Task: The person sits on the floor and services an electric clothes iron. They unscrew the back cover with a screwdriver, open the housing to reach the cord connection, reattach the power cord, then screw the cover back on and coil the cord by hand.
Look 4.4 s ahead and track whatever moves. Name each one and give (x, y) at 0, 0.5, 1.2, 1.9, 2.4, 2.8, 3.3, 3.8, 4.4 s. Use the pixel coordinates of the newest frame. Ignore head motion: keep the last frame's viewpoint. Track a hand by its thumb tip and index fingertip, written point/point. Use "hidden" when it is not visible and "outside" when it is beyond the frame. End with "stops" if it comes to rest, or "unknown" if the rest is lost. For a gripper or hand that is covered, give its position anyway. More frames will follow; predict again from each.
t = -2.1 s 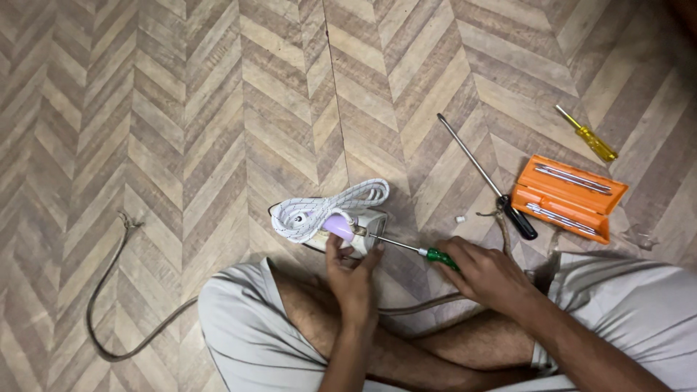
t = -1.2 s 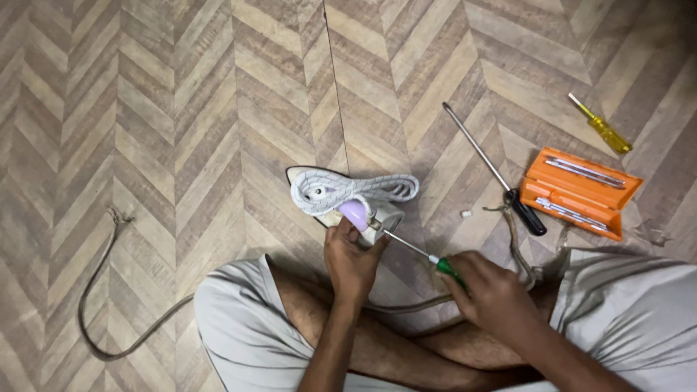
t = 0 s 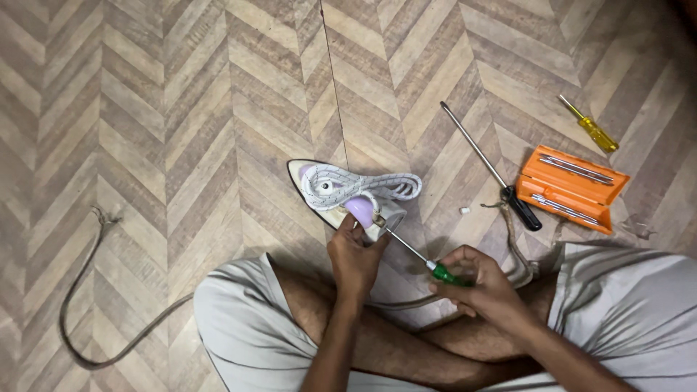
white and purple clothes iron: (353, 205) (350, 206) (348, 204) (352, 201) (351, 201) (351, 200) (359, 221) (399, 244) (451, 272)
green-handled screwdriver: (435, 268) (435, 262) (432, 248) (433, 252) (435, 253) (434, 254) (518, 236) (465, 240) (446, 235)
bundled white power cord: (357, 185) (357, 185) (357, 185) (357, 185) (357, 185) (357, 179) (328, 174) (341, 199) (353, 204)
left hand: (390, 234)/(373, 209) (389, 235)/(375, 212) (390, 230)/(371, 207) (393, 228)/(373, 203) (391, 228)/(371, 203) (391, 229)/(372, 203) (349, 222)/(349, 211) (336, 233)/(355, 228) (377, 304)/(397, 266)
right hand: (436, 284)/(440, 268) (439, 280)/(439, 258) (448, 267)/(440, 237) (448, 270)/(440, 244) (445, 270)/(442, 249) (440, 267)/(434, 245) (507, 243)/(516, 226) (460, 248)/(467, 231) (529, 243)/(483, 222)

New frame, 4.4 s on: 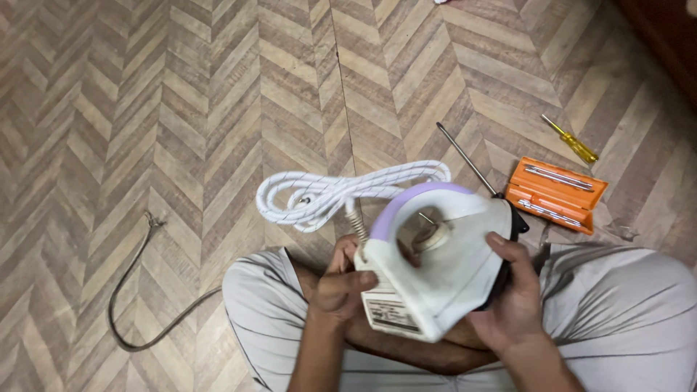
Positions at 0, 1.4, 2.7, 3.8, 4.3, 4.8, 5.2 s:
white and purple clothes iron: (438, 259) (467, 239) (481, 246) (499, 244) (493, 246) (485, 249) (491, 250)
bundled white power cord: (346, 188) (339, 221) (335, 239) (399, 265) (386, 294) (379, 301) (391, 316)
left hand: (371, 280)/(391, 252) (354, 261)/(370, 224) (361, 269)/(352, 229) (430, 293)/(423, 243) (434, 290)/(437, 266) (423, 295)/(420, 278) (428, 304)/(431, 290)
right hand: (504, 234)/(471, 221) (518, 236)/(488, 169) (534, 227)/(508, 192) (554, 218)/(513, 180) (543, 219)/(512, 187) stops

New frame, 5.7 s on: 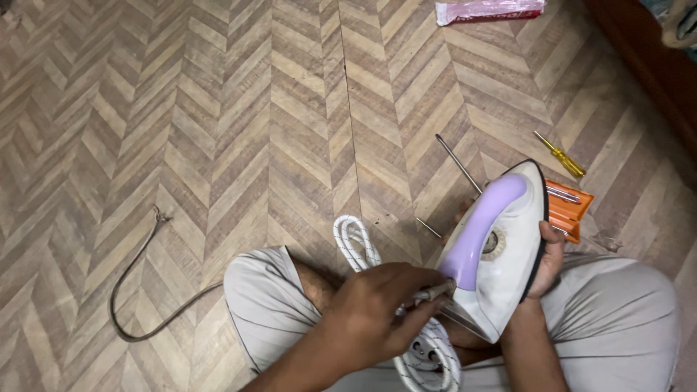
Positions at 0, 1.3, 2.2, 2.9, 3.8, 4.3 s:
white and purple clothes iron: (492, 248) (530, 242) (383, 141) (369, 137) stops
old grey-brown power cord: (183, 308) (183, 308) (183, 308) (183, 308) (183, 308) (216, 292)
bundled white power cord: (394, 303) (416, 295) (340, 155) (333, 140) (340, 140) (342, 149)
left hand: (441, 304)/(440, 280) (373, 275)/(409, 270) (338, 147)/(351, 148) (329, 119)/(345, 130) (343, 109)/(355, 128) (239, 272)/(241, 254)
right hand: (546, 224)/(504, 194) (587, 240)/(554, 195) (400, 100)/(379, 111) (371, 107)/(371, 104) (379, 119)/(386, 113) (419, 318)/(409, 289)

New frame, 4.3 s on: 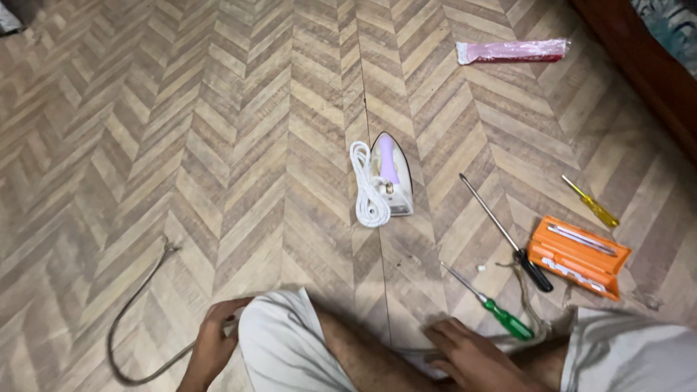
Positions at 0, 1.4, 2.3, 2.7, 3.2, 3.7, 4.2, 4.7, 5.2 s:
old grey-brown power cord: (223, 331) (359, 237) (391, 275) (517, 309) (534, 212) (473, 222) (437, 223) (429, 244) (458, 254)
left hand: (249, 311)/(253, 291) (223, 225)/(224, 207) (340, 264)/(335, 256) (438, 275)/(406, 273) (463, 232)/(453, 208) (448, 212)/(486, 199) (408, 211)/(436, 203) (375, 211)/(403, 205) (463, 276)/(442, 268)
right hand: (440, 368)/(429, 335) (693, 201)/(674, 182) outside (583, 200)/(560, 174) (560, 220)/(540, 211) (478, 225)/(467, 213) (449, 282)/(438, 280) (475, 270)/(459, 289) (469, 257)/(468, 261)

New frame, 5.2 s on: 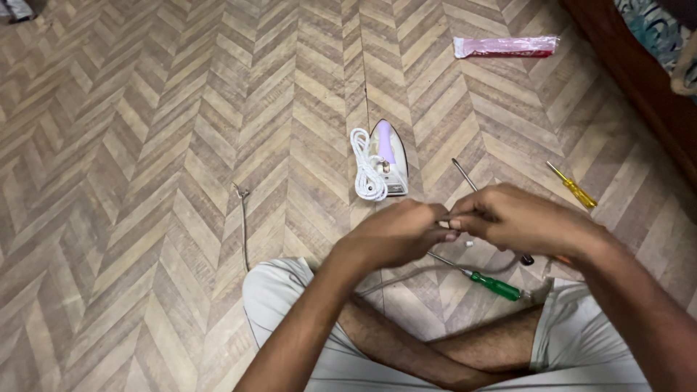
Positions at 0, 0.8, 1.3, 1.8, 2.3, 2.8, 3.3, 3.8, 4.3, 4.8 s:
old grey-brown power cord: (445, 223) (416, 233) (413, 241) (400, 235) (407, 228) (448, 243) (434, 245) (421, 250) (422, 252) (411, 252)
left hand: (449, 241)/(431, 236) (397, 207)/(420, 197) (405, 218)/(424, 223) (383, 215)/(397, 204) (368, 212)/(330, 181) (455, 263)/(429, 241) (400, 226)/(418, 246) (392, 230)/(421, 234) (405, 234)/(438, 228) (386, 226)/(406, 221)
right hand: (455, 225)/(454, 231) (442, 236)/(442, 240) (426, 254)/(422, 240) (418, 283)/(422, 245) (446, 258)/(436, 225) (465, 255)/(453, 218) (459, 262)/(441, 256) (430, 258)/(431, 288) (433, 259)/(445, 288) (409, 286)/(406, 242)

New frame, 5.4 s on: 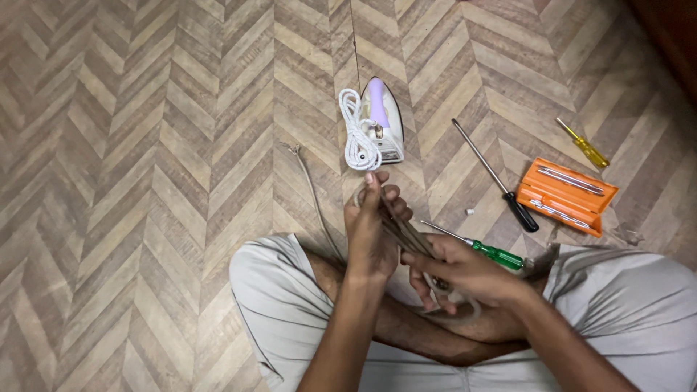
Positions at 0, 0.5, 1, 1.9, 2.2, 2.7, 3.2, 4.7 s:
old grey-brown power cord: (404, 232) (402, 220) (391, 212) (411, 220) (391, 225) (396, 230) (385, 237) (412, 268)
left hand: (366, 175)/(384, 176) (316, 171)/(340, 196) (312, 186)/(330, 197) (391, 232)/(400, 267) (360, 227)/(390, 256) (376, 235)/(402, 225) (391, 236)/(403, 232) (332, 194)/(358, 224)
right hand: (408, 260)/(411, 269) (430, 222)/(421, 231) (433, 210)/(417, 203) (459, 186)/(450, 181) (441, 225)/(421, 213) (408, 266)/(403, 249) (412, 278)/(409, 237) (418, 292)/(432, 293)

